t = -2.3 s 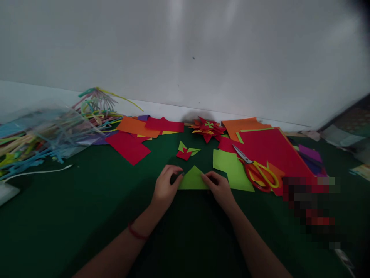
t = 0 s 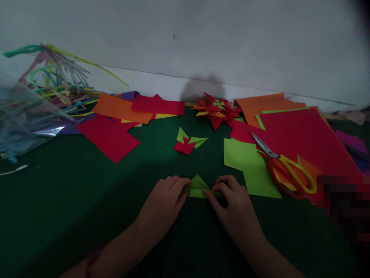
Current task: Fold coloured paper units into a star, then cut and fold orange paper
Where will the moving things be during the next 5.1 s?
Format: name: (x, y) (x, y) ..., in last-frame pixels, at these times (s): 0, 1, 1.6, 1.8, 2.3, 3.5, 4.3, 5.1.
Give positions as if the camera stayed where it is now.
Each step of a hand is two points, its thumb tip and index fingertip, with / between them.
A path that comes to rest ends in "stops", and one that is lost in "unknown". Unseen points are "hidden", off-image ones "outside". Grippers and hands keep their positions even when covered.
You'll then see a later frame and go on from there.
left hand: (186, 191)/(192, 185) (186, 190)/(187, 184) (210, 246)/(204, 200) (210, 246)/(204, 200) (211, 245)/(205, 199) (190, 237)/(190, 199) (191, 233)/(192, 202) (189, 192)/(188, 186)
right hand: (210, 193)/(213, 193) (210, 191)/(213, 192) (212, 194)/(213, 192) (215, 196)/(213, 188) (213, 194)/(211, 195) (215, 198)/(211, 197) (206, 196)/(209, 195) (200, 194)/(207, 194)

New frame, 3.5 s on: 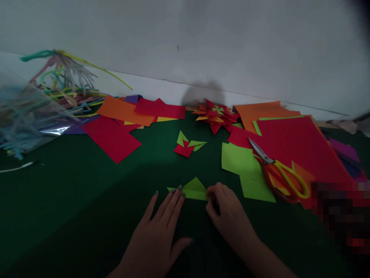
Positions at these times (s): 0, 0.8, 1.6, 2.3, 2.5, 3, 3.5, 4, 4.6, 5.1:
folded lime green paper: (195, 190) (194, 190) (194, 191) (202, 185) (206, 185) (203, 188) (202, 190) (200, 190) (200, 191) (201, 184)
left hand: (187, 236)/(187, 199) (187, 233)/(189, 203) (187, 193)/(186, 187) (192, 188)/(189, 182) (200, 198)/(198, 193) (197, 194)/(198, 209) (203, 204)/(203, 215) (201, 200)/(202, 221) (194, 190)/(196, 208) (194, 187)/(193, 190)
right hand: (212, 200)/(208, 199) (203, 198)/(206, 196) (197, 195)/(204, 196) (206, 189)/(208, 194) (210, 188)/(212, 194) (206, 192)/(207, 199) (204, 192)/(206, 203) (204, 195)/(205, 202) (206, 193)/(208, 204) (211, 187)/(209, 193)

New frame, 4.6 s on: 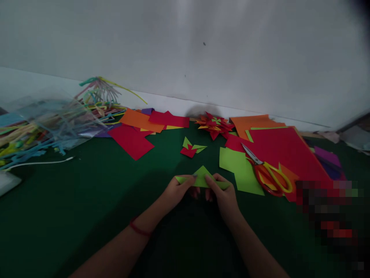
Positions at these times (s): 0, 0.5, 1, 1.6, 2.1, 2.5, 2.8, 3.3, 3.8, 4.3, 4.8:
folded lime green paper: (202, 178) (203, 174) (203, 186) (196, 178) (194, 176) (194, 174) (195, 174) (198, 175) (198, 175) (196, 175) (195, 174)
left hand: (198, 176)/(199, 190) (198, 175)/(197, 179) (204, 190)/(203, 193) (200, 181)/(199, 176) (199, 180)/(198, 175) (200, 181)/(198, 178) (201, 182)/(199, 177) (201, 180)/(203, 177) (201, 180)/(203, 177) (203, 184)/(203, 179) (201, 183)/(200, 179)
right hand: (206, 178)/(208, 188) (210, 174)/(209, 181) (208, 176)/(208, 185) (209, 185)/(199, 180) (209, 188)/(202, 187) (207, 191)/(203, 189) (207, 184)/(206, 182) (208, 181)/(209, 180) (208, 178)/(208, 178) (206, 181)/(207, 180) (204, 183)/(207, 180)

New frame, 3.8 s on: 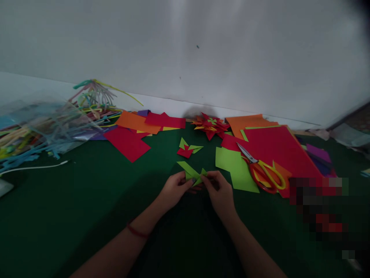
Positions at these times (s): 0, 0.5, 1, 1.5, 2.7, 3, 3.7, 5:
right hand: (204, 178)/(203, 177) (202, 181)/(202, 180) (199, 183)/(203, 179) (198, 186)/(203, 185) (202, 179)/(204, 183) (201, 179)/(204, 182) (201, 179)/(205, 183) (206, 176)/(207, 180)

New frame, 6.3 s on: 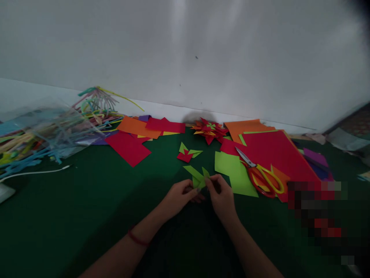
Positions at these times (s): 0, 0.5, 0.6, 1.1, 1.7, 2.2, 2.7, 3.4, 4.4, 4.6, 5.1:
folded lime green paper: (199, 179) (199, 178) (198, 179) (196, 179) (194, 181) (192, 184) (192, 185) (196, 183) (203, 178) (197, 181) (195, 183)
left hand: (201, 188)/(201, 191) (198, 184)/(199, 192) (198, 185)/(197, 191) (201, 189)/(203, 187) (200, 191)/(201, 188) (200, 194)/(202, 198) (200, 196)/(201, 205) (204, 196)/(201, 201) (187, 175)/(208, 199) (199, 187)/(206, 199) (202, 195)/(205, 204)
right hand: (207, 180)/(207, 184) (207, 181)/(205, 183) (206, 181)/(205, 184) (206, 182)/(204, 185) (205, 184)/(202, 186) (200, 185)/(198, 188) (201, 187)/(201, 191) (201, 184)/(204, 190) (207, 179)/(210, 186) (202, 182)/(204, 189) (199, 184)/(202, 191)

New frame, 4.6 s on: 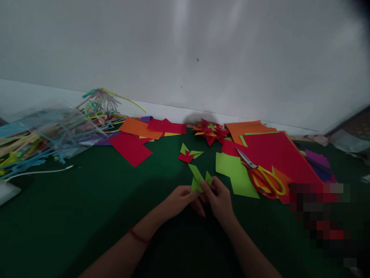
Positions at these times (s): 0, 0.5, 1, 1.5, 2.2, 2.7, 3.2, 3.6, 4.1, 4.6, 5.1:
left hand: (201, 187)/(207, 200) (203, 195)/(206, 205) (202, 193)/(201, 203) (190, 176)/(199, 187) (194, 179)/(194, 178) (197, 184)/(193, 185) (198, 184)/(194, 186) (200, 190)/(196, 185) (200, 194)/(198, 184) (200, 189)/(199, 190) (199, 189)/(198, 189)
right hand: (203, 182)/(206, 189) (200, 185)/(203, 191) (201, 186)/(201, 192) (207, 183)/(207, 180) (213, 183)/(203, 185) (210, 188)/(197, 188) (208, 189)/(198, 190) (209, 189)/(201, 192) (211, 190)/(201, 194) (203, 192)/(204, 190) (200, 188)/(204, 188)

